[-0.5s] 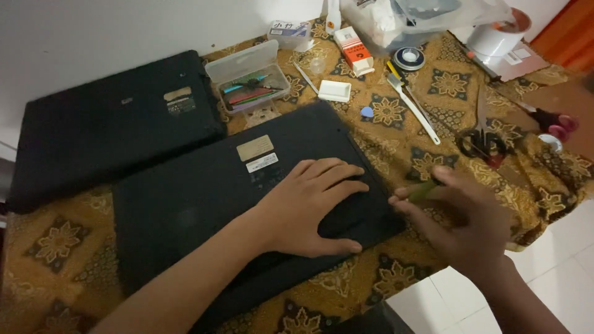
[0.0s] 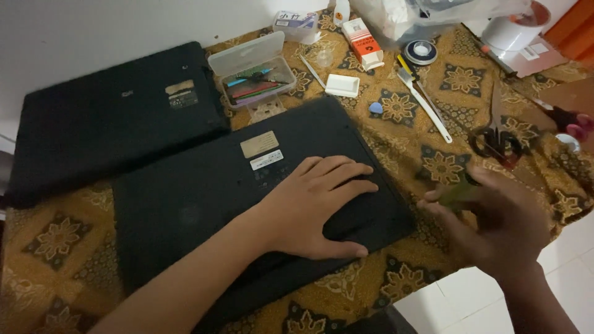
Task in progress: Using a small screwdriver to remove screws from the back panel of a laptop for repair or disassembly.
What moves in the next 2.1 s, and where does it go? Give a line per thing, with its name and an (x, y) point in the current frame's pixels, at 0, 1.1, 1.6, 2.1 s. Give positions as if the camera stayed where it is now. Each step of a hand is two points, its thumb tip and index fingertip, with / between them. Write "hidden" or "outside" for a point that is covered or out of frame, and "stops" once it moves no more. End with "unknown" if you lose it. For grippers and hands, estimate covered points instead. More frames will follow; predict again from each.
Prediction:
black laptop with tan and white stickers: (260, 206) (270, 222) (276, 227) (282, 237)
small green screwdriver: (452, 195) (366, 97) (315, 85) (374, 121)
left hand: (364, 253)/(378, 188) (173, 174)/(151, 164) (170, 182)/(154, 174) (185, 198)/(153, 215)
right hand: (422, 208)/(435, 197) (345, 138)/(363, 111) (297, 119)/(310, 102) (348, 156)/(383, 153)

